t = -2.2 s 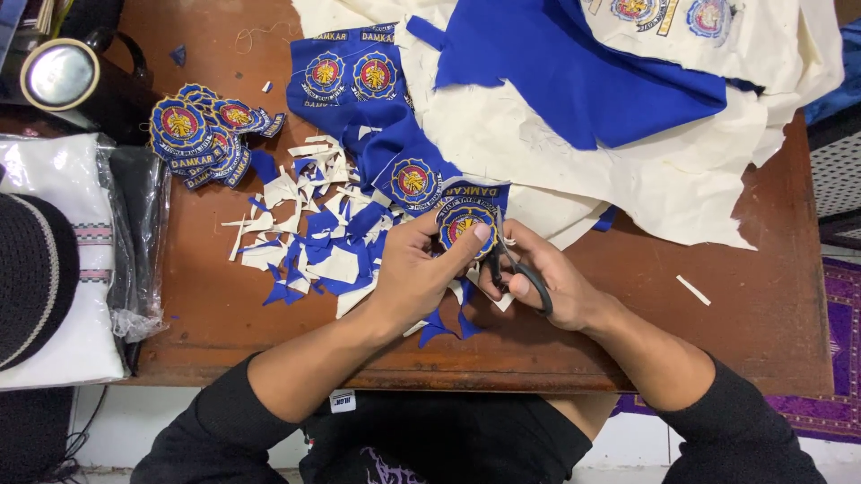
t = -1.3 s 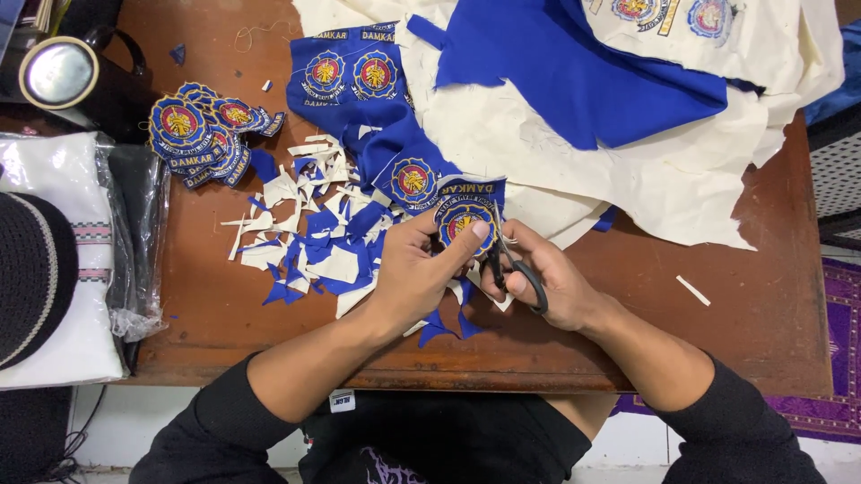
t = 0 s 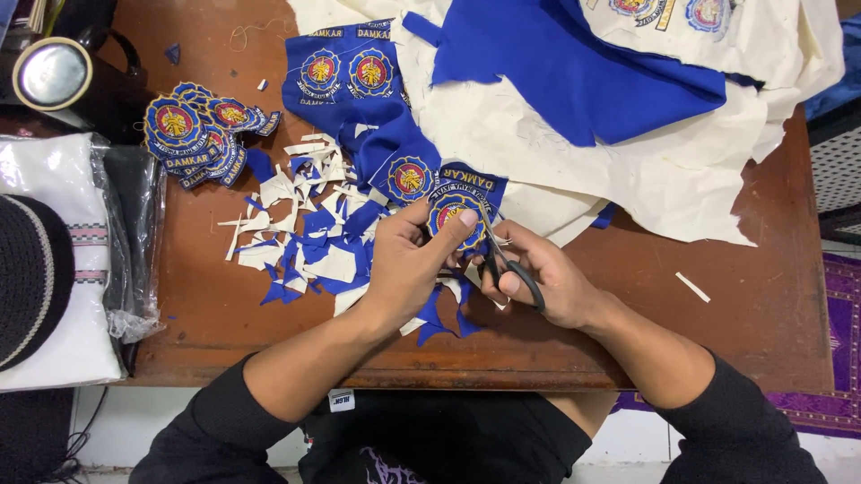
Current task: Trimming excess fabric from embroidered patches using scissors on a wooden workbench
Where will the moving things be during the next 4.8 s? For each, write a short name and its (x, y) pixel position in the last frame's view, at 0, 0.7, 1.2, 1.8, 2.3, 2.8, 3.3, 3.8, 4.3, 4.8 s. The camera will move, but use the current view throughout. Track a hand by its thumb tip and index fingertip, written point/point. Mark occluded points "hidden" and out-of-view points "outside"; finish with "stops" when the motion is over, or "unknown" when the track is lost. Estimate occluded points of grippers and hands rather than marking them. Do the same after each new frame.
left hand: (465, 218)/(462, 229) (488, 224)/(486, 232) (476, 220)/(474, 232) (475, 219)/(471, 237) (482, 220)/(476, 238) (478, 218)/(472, 237) (475, 218)/(472, 237) (479, 218)/(473, 239) (490, 220)/(484, 240) (483, 218)/(476, 240)
right hand: (496, 282)/(475, 256) (513, 288)/(459, 241) (503, 285)/(460, 248) (499, 280)/(470, 255) (503, 286)/(478, 228) (502, 283)/(480, 224) (497, 281)/(490, 219) (504, 285)/(483, 224) (511, 289)/(478, 220) (500, 287)/(478, 221)

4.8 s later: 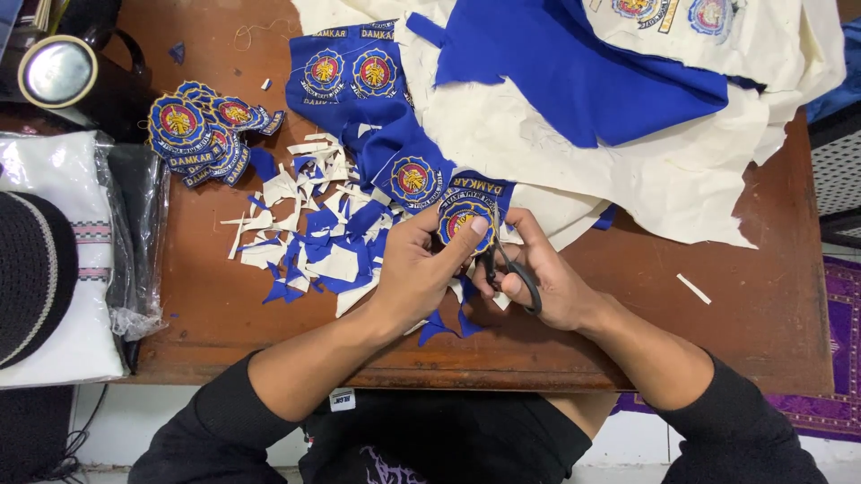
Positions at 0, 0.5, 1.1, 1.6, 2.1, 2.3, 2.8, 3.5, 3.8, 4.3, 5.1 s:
black-handled scissors: (503, 257) (509, 264) (508, 267) (507, 264) (502, 264) (501, 266) (509, 273) (506, 271) (508, 276) stops
blue embroidered DAMKAR patch: (470, 214) (472, 225) (469, 228) (467, 226) (461, 227) (460, 231) (466, 237) (462, 234) (464, 241) stops
left hand: (485, 218)/(478, 241) (499, 228)/(486, 266) (494, 228)/(481, 267) (495, 226)/(482, 269) (474, 220)/(469, 248) (477, 221)/(479, 236) (481, 232)/(489, 224) (476, 227)/(484, 222) (483, 235)/(492, 227) (475, 232)/(484, 231) (483, 239)/(493, 230)

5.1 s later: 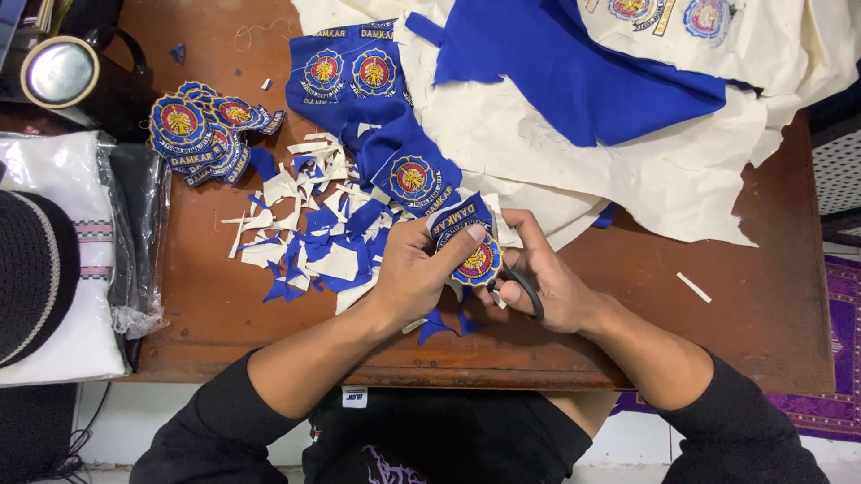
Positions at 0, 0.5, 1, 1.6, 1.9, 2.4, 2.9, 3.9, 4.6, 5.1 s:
black-handled scissors: (510, 274) (514, 278) (514, 277) (510, 276) (515, 279) (513, 277) (513, 276) (499, 267) (520, 248) (538, 204)
blue embroidered DAMKAR patch: (465, 239) (470, 243) (470, 241) (467, 240) (472, 244) (469, 243) (467, 240) (436, 212) (447, 210) (484, 250)
left hand: (481, 237)/(491, 227) (482, 236)/(489, 229) (489, 240)/(497, 241) (487, 239)/(495, 237) (486, 239)/(493, 237) (486, 236)/(493, 238) (476, 232)/(483, 233) (445, 195)/(447, 180) (463, 208)/(460, 199) (500, 254)/(502, 243)
right hand: (502, 300)/(486, 224) (509, 299)/(483, 224) (506, 296)/(488, 223) (501, 297)/(487, 226) (508, 299)/(483, 227) (503, 298)/(486, 222) (498, 295)/(484, 223) (502, 313)/(486, 237) (508, 278)/(514, 237) (502, 233)/(528, 187)

